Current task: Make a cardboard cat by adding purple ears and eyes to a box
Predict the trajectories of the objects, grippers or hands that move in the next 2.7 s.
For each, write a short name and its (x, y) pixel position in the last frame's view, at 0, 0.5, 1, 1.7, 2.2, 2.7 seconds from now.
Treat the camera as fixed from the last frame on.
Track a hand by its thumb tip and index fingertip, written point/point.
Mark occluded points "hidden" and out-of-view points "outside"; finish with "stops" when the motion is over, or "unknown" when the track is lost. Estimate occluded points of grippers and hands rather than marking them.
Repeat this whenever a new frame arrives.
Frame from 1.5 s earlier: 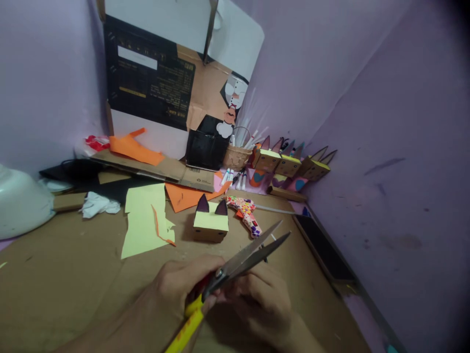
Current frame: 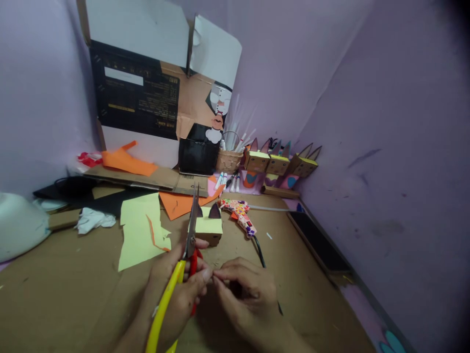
red and yellow handled scissors: (187, 255) (185, 255) (186, 256) (187, 256) (195, 268) (201, 278)
right hand: (219, 279)/(211, 280) (218, 278)/(212, 274) (214, 276)/(213, 275) (221, 267)/(222, 272) (235, 252)/(239, 259) (235, 256)/(238, 262)

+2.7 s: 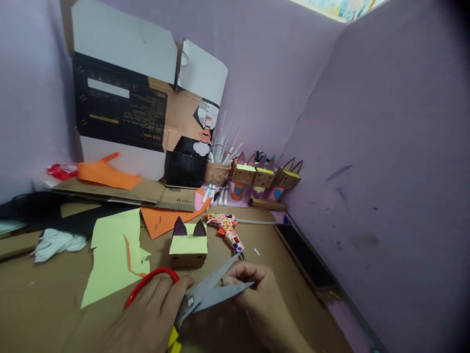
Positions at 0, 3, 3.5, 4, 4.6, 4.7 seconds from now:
red and yellow handled scissors: (182, 308) hidden (180, 278) (184, 277) (188, 277) (188, 276)
tiny white paper piece: hidden (211, 287) (201, 309) stops
right hand: (219, 282)/(222, 288) (207, 295)/(212, 290) (196, 322)/(200, 315) (194, 339)/(203, 315) (196, 329)/(201, 317) (198, 323)/(201, 317)

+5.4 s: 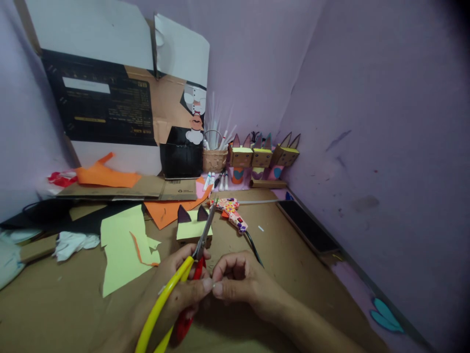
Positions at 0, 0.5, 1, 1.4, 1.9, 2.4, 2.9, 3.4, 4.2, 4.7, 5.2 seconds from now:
red and yellow handled scissors: (195, 257) (194, 256) (194, 259) (194, 259) (193, 258) (198, 278) (201, 276) (201, 276) (200, 276) (199, 277) (139, 257)
tiny white paper piece: (214, 285) hidden hidden hidden (215, 274) hidden hidden hidden hidden hidden (230, 247)
left hand: (219, 275)/(207, 259) (220, 274)/(205, 254) (219, 274)/(207, 253) (219, 272)/(206, 252) (215, 266)/(206, 251) (186, 285)/(207, 252) (175, 283)/(202, 257) (174, 289)/(204, 257) (180, 290)/(204, 257) (175, 291)/(204, 258) unknown
right hand: (210, 293)/(214, 286) (210, 287)/(209, 281) (214, 282)/(211, 280) (212, 281)/(215, 281) (215, 277)/(216, 279) (234, 254)/(236, 256) (239, 261)/(233, 260) (239, 260)/(234, 261) (238, 260)/(232, 260) (236, 262)/(234, 262) (229, 249)/(232, 255)

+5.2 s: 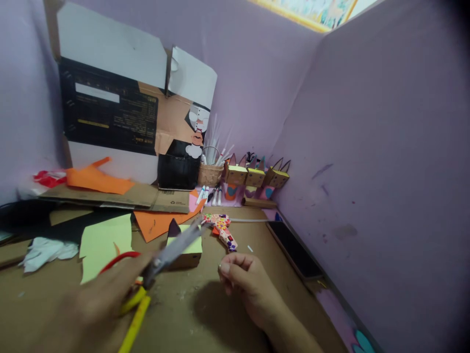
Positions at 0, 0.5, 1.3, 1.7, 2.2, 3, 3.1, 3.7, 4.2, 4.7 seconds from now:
red and yellow handled scissors: (120, 272) (70, 251) (67, 256) stops
cardboard cat box with purple ears: (184, 251) (184, 251) (185, 250) (180, 278) (182, 260) (182, 258) (181, 257) (181, 256) (180, 254) (175, 254)
floral patterned hot glue gun: (220, 227) (220, 227) (220, 227) (220, 227) (220, 227) (220, 227) (220, 227) (220, 227) (220, 224) (238, 211)
tiny white paper piece: (220, 267) (218, 269) (210, 278) (206, 282) hidden hidden hidden hidden hidden hidden
right hand: (218, 269)/(221, 276) (217, 265)/(221, 276) (217, 267)/(221, 279) (203, 279)/(208, 287) (196, 255)/(200, 261) (197, 258)/(193, 266) (197, 258)/(194, 267) (206, 246)/(203, 248) (218, 231)/(229, 233) (223, 228)/(229, 223)

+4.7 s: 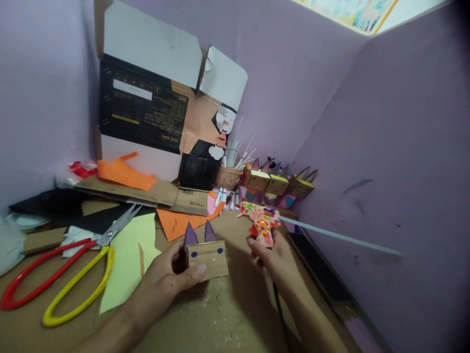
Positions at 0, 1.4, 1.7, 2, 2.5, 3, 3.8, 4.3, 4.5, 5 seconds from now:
floral patterned hot glue gun: (263, 220) hidden hidden hidden (262, 224) (224, 217) (226, 223) stops
left hand: (210, 260)/(204, 243) (217, 275)/(209, 241) (215, 276)/(207, 243) (214, 274)/(207, 242) (213, 269)/(206, 239) (210, 264)/(205, 240) (210, 258)/(206, 241) (211, 259)/(205, 241) (212, 258)/(206, 240) (214, 281)/(212, 238)

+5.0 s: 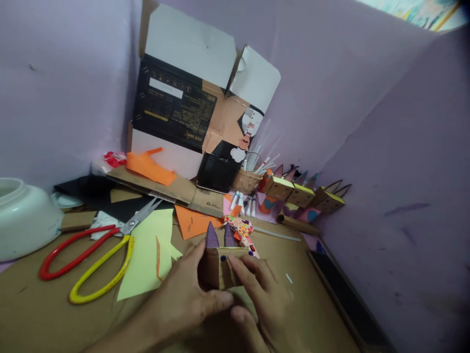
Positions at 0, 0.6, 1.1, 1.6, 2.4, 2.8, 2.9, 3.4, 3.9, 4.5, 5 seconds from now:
cardboard cat box with purple ears: (225, 265) (222, 264) (223, 264) (226, 264) (238, 267) (230, 273) (228, 274) (227, 276) (225, 277) (236, 266) (231, 264)
left hand: (233, 292)/(231, 244) (224, 289)/(227, 247) (224, 288)/(229, 247) (228, 288)/(227, 246) (226, 273)/(222, 233) (218, 266)/(213, 245) (217, 268)/(212, 248) (216, 272)/(212, 257) (214, 272)/(210, 256) (204, 265)/(209, 242) (226, 273)/(212, 239)
right hand: (234, 313)/(229, 259) (228, 309)/(224, 257) (226, 308)/(223, 259) (235, 305)/(235, 256) (256, 263)/(247, 240) (248, 268)/(248, 245) (247, 268)/(247, 245) (245, 272)/(248, 245) (242, 274)/(247, 246) (253, 265)/(245, 245) (269, 266)/(270, 264)

